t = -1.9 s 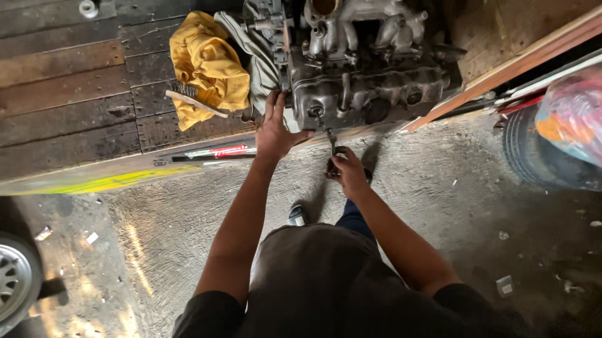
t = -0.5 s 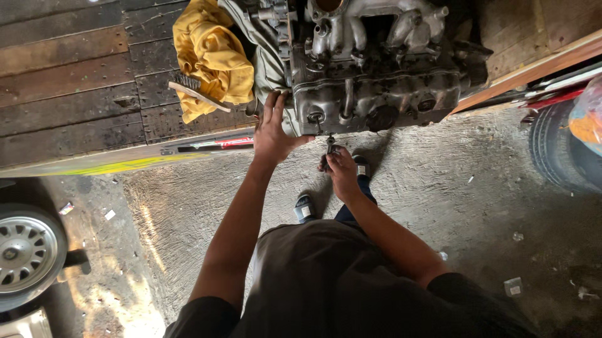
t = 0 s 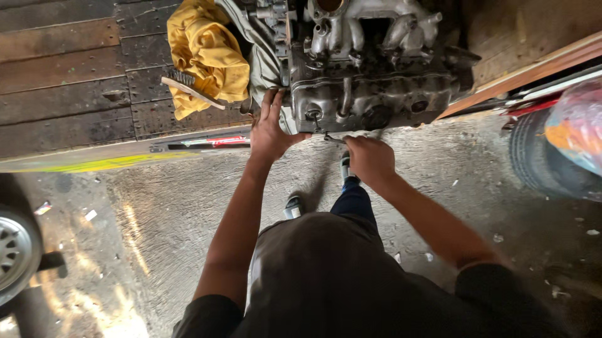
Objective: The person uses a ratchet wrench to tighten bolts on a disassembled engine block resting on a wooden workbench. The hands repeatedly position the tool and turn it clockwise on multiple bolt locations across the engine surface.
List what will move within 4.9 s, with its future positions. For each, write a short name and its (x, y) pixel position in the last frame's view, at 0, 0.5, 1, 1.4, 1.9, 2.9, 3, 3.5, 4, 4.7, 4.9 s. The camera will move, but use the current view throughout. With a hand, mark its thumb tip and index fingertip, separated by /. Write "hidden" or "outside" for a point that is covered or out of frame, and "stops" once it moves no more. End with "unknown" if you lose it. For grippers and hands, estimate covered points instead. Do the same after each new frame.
metal wrench: (340, 141) (359, 137) (329, 148) (332, 144) (330, 145) (328, 149) (328, 147) (332, 154) (332, 148) (341, 144) (345, 136)
right hand: (352, 147)/(347, 143) (358, 143)/(359, 140) (329, 152)/(329, 150) (331, 149)/(332, 149) (342, 137)/(345, 134) (326, 153)/(326, 155) (327, 151)/(326, 153) (333, 156)/(333, 156) (331, 153)/(330, 155) (340, 148)/(341, 148) (354, 141)/(352, 138)

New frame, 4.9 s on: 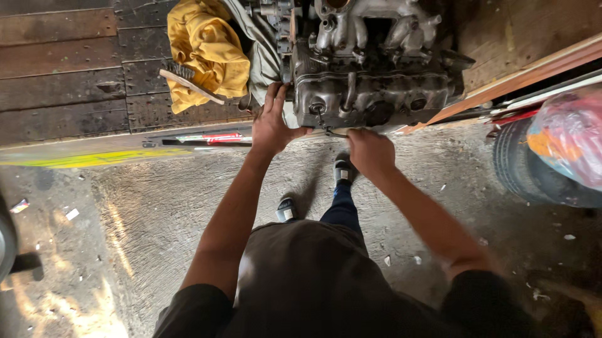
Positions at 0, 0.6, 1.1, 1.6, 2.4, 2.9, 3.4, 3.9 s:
metal wrench: (342, 135) (341, 140) (325, 145) (340, 140) (340, 141) (331, 146) (334, 144) hidden
right hand: (351, 140)/(349, 137) (345, 148)/(349, 139) (325, 154)/(325, 152) (345, 144)/(347, 141) (343, 147)/(345, 138) (332, 151)/(331, 148) (334, 148)/(335, 148) (348, 133)/(346, 131)

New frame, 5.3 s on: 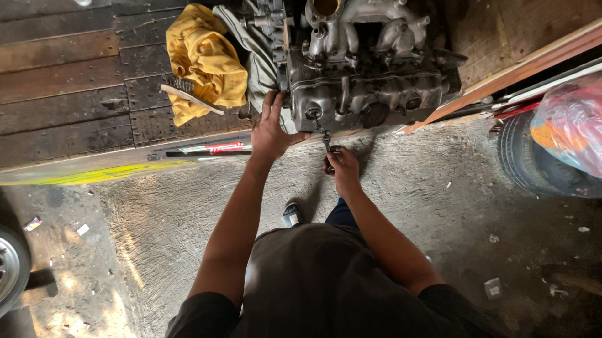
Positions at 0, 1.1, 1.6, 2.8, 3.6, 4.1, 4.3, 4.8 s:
metal wrench: (328, 149) (334, 151) (328, 147) (335, 150) (331, 146) (340, 138) (344, 135) (329, 146)
right hand: (329, 155)/(329, 152) (336, 156)/(336, 154) (329, 151)/(328, 151) (338, 157)/(338, 154) (332, 152)/(331, 151) (351, 140)/(347, 135) (354, 141)/(353, 135) (332, 152)/(332, 153)

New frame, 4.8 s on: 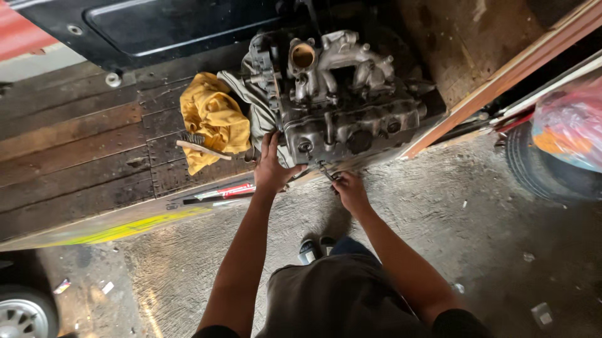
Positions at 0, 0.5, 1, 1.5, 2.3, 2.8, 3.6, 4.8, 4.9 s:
right hand: (332, 181)/(333, 182) (335, 171)/(335, 167) (339, 169)/(327, 156) (332, 186)/(333, 182) (337, 171)/(330, 163) (338, 173)/(339, 169) (332, 176)/(334, 173) (328, 184)/(331, 184) (327, 184)/(328, 183)

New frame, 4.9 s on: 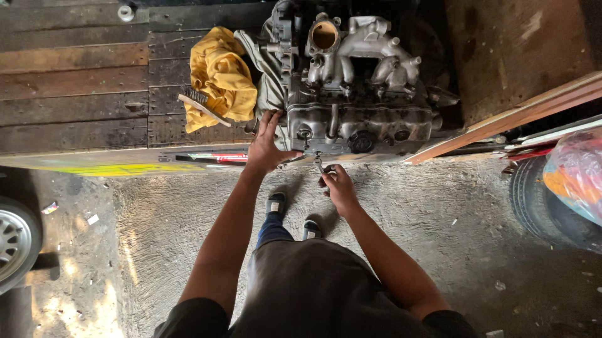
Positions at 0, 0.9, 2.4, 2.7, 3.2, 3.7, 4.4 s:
right hand: (324, 175)/(325, 174) (326, 173)/(328, 171) (321, 172)/(320, 170) (322, 171)/(324, 173) (336, 164)/(336, 158) (330, 180)/(329, 179) (332, 169)/(332, 164)

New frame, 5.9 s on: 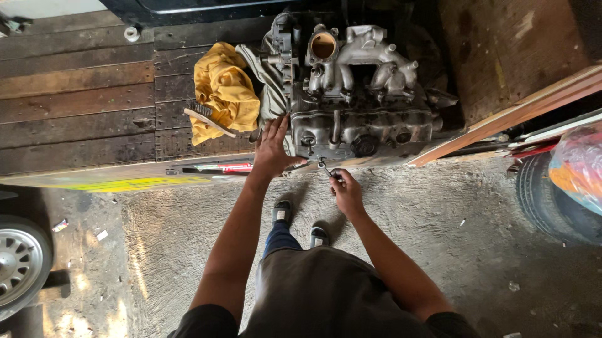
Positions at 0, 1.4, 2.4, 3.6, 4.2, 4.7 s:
right hand: (330, 179)/(330, 176) (330, 181)/(331, 180) (345, 168)/(337, 159) (335, 174)/(337, 171) (338, 167)/(340, 160) (330, 179)/(329, 176)

